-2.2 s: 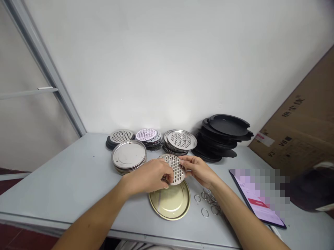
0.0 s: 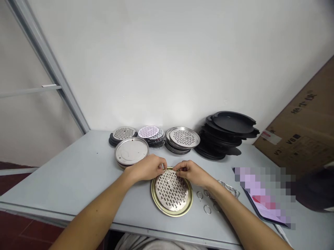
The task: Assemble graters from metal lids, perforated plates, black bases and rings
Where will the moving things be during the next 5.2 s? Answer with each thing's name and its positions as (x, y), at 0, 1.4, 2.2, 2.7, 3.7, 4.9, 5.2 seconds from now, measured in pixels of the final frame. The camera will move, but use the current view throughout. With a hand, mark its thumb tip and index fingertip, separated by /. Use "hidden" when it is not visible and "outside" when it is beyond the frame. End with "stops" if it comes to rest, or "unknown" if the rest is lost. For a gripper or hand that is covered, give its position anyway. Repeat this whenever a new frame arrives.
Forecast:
left hand: (164, 172)/(166, 172) (164, 195)/(167, 174) (160, 196)/(166, 173) (160, 197)/(165, 175) (161, 197)/(166, 175) (162, 183)/(166, 171) (163, 183)/(164, 174)
right hand: (176, 174)/(172, 174) (180, 194)/(173, 174) (181, 190)/(174, 172) (179, 192)/(173, 173) (184, 178)/(176, 175) (173, 194)/(166, 175) (174, 194)/(166, 173)

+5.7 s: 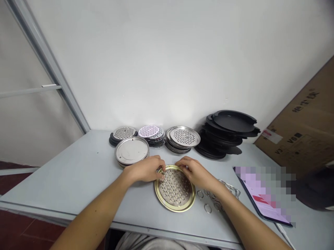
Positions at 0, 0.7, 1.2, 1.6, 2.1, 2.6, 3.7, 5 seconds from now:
left hand: (164, 180)/(165, 173) (157, 173)/(162, 173) (156, 174)/(161, 172) (157, 176)/(161, 171) (158, 180)/(160, 173) (158, 184)/(160, 174) (159, 185)/(160, 173) (162, 184)/(163, 171)
right hand: (182, 167)/(174, 168) (166, 191)/(160, 182) (164, 197)/(158, 185) (165, 196)/(159, 184) (166, 177)/(163, 177) (165, 179)/(163, 180) (164, 178)/(166, 181) (167, 178)/(166, 181)

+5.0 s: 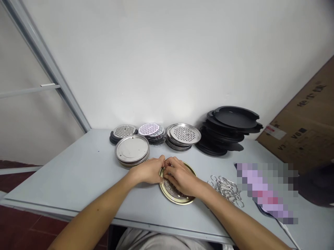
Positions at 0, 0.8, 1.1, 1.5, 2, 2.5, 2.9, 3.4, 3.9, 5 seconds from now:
left hand: (162, 181)/(163, 169) (161, 169)/(163, 166) (161, 170)/(164, 166) (160, 170)/(163, 169) (162, 183)/(164, 170) (159, 172)/(163, 170) (160, 172)/(160, 175) (162, 171)/(161, 175) (158, 166)/(165, 163) (157, 166)/(164, 163)
right hand: (167, 176)/(166, 178) (169, 171)/(169, 174) (168, 174)/(169, 177) (170, 168)/(169, 171) (174, 167)/(174, 171) (178, 161)/(177, 160) (180, 167)/(177, 167) (179, 168)/(177, 170) (173, 164)/(170, 163) (172, 175)/(168, 175)

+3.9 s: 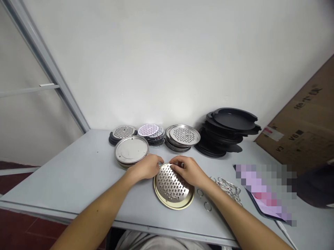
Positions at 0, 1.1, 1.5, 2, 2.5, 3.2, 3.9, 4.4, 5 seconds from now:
left hand: (157, 167)/(164, 164) (157, 167)/(164, 164) (157, 169)/(165, 164) (157, 172)/(165, 167) (161, 175)/(166, 165) (157, 174)/(163, 170) (157, 176)/(162, 170) (158, 172)/(163, 169) (156, 171)/(163, 168)
right hand: (173, 165)/(170, 165) (172, 176)/(168, 177) (172, 177)/(170, 180) (184, 167)/(179, 169) (179, 168)/(178, 170) (182, 169)/(178, 169) stops

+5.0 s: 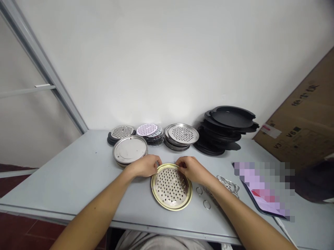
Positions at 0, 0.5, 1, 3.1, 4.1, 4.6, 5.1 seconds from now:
right hand: (182, 168)/(177, 169) (181, 169)/(177, 169) (181, 169)/(177, 169) (186, 171)/(181, 176) (187, 176)/(178, 176) (187, 176)/(175, 172) (184, 176)/(176, 179)

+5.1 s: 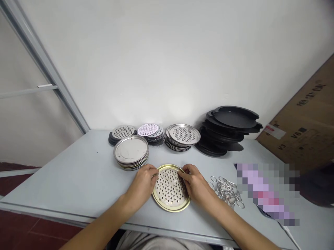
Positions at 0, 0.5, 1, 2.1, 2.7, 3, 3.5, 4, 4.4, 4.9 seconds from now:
left hand: (156, 174)/(162, 174) (157, 174)/(161, 181) (152, 180)/(160, 184) (172, 181)/(170, 164) (172, 184)/(170, 164) (172, 185)/(170, 164) (172, 184)/(170, 165) (172, 173)/(170, 162) (170, 167)/(169, 162) (170, 167)/(169, 163)
right hand: (185, 177)/(177, 180) (188, 179)/(178, 181) (188, 178)/(178, 182) (180, 163)/(174, 162) (182, 167)/(176, 168) (182, 167)/(176, 167) (182, 167)/(176, 167) (185, 156)/(181, 155) (190, 145)/(186, 142) (192, 143)/(187, 142)

